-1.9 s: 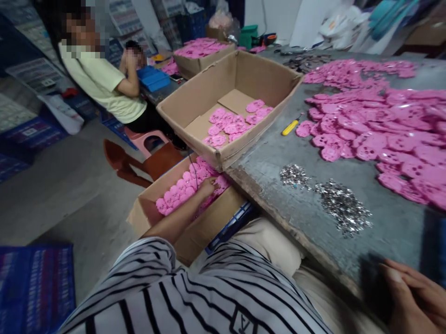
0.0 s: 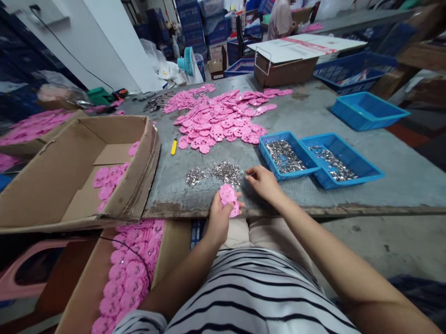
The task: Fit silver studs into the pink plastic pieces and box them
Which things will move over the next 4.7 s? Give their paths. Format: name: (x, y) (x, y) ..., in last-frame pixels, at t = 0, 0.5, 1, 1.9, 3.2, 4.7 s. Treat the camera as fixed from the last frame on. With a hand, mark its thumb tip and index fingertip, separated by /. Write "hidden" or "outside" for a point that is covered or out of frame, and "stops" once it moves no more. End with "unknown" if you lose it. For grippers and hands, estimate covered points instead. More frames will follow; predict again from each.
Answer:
small silver stud: hidden hidden (238, 189) (239, 196) (245, 194) hidden
left hand: (236, 202)/(230, 189) (229, 203)/(224, 190) (241, 193)/(232, 187) (242, 198)/(232, 192) (248, 207)/(234, 188) (229, 198)/(224, 181)
right hand: (245, 179)/(242, 177) (246, 173)/(244, 176) (239, 190)/(242, 196) (240, 196)/(242, 199) (245, 196)/(248, 201) (243, 185)/(245, 184)

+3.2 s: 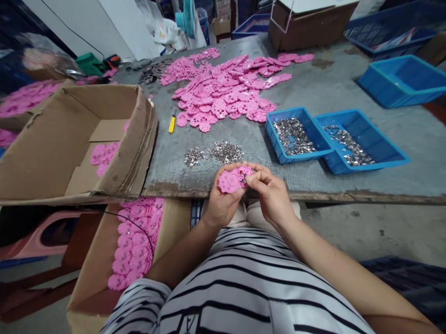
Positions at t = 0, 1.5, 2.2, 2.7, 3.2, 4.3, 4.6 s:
pink plastic piece: (234, 179) (226, 177) (226, 175) (225, 177) (224, 181) (229, 181) (225, 183)
left hand: (247, 190)/(233, 169) (228, 180)/(224, 162) (226, 179)/(224, 163) (232, 183)/(223, 165) (232, 188)/(227, 171) (226, 172)/(230, 172) (224, 174)/(226, 175)
right hand: (245, 178)/(248, 184) (244, 166)/(246, 166) (245, 156)/(246, 158) (254, 151)/(256, 153) (250, 161)/(251, 161) (244, 177)/(247, 184) (242, 154)/(242, 159)

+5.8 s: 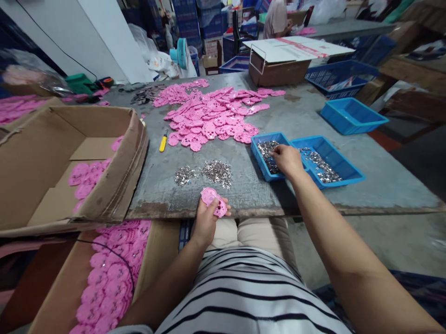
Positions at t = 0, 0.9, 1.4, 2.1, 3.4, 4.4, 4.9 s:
pink plastic piece: (214, 201) (222, 200) (219, 201) (214, 195) (226, 197) (223, 200) (220, 194)
left hand: (221, 196)/(217, 195) (235, 199)/(227, 192) (235, 201)/(225, 190) (224, 195)/(215, 186) (225, 190)/(227, 190) (228, 197)/(226, 193) (235, 194)/(223, 189)
right hand: (271, 153)/(269, 155) (234, 191)/(234, 195) (231, 202)/(231, 200) (231, 191)/(235, 199) (262, 160)/(261, 155) unknown

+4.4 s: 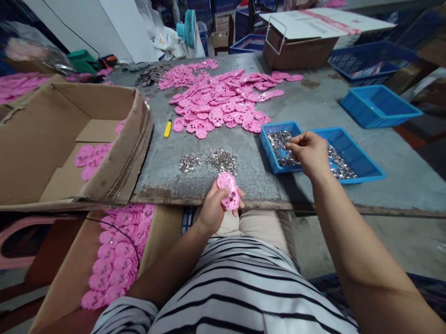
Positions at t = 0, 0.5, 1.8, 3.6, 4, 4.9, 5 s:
small silver stud: hidden hidden hidden hidden (279, 166) (238, 186) (238, 187)
left hand: (234, 187)/(231, 183) (242, 185)/(229, 179) (219, 186)/(224, 164) (223, 176)/(231, 180) (238, 185)/(233, 184) (246, 188)/(237, 185) (245, 188)/(235, 183)

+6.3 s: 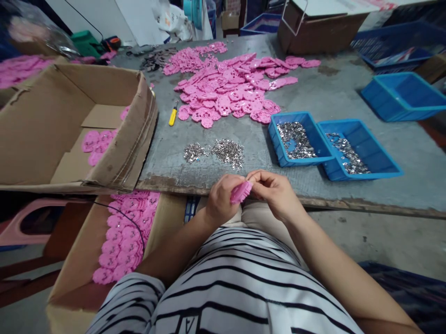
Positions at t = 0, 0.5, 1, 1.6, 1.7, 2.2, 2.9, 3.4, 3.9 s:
pink plastic piece: (241, 191) (237, 184) (238, 183) (238, 184) (237, 184) (237, 181) (239, 183) (240, 181) (240, 178)
left hand: (245, 189)/(242, 181) (242, 185)/(238, 169) (242, 184)/(239, 169) (245, 186)/(239, 171) (246, 187)/(239, 171) (224, 162)/(246, 173) (224, 164)/(251, 171) (224, 165)/(247, 168) unknown

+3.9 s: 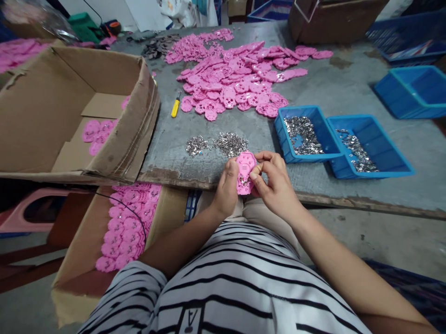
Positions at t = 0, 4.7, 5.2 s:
pink plastic piece: (245, 173) hidden (120, 194)

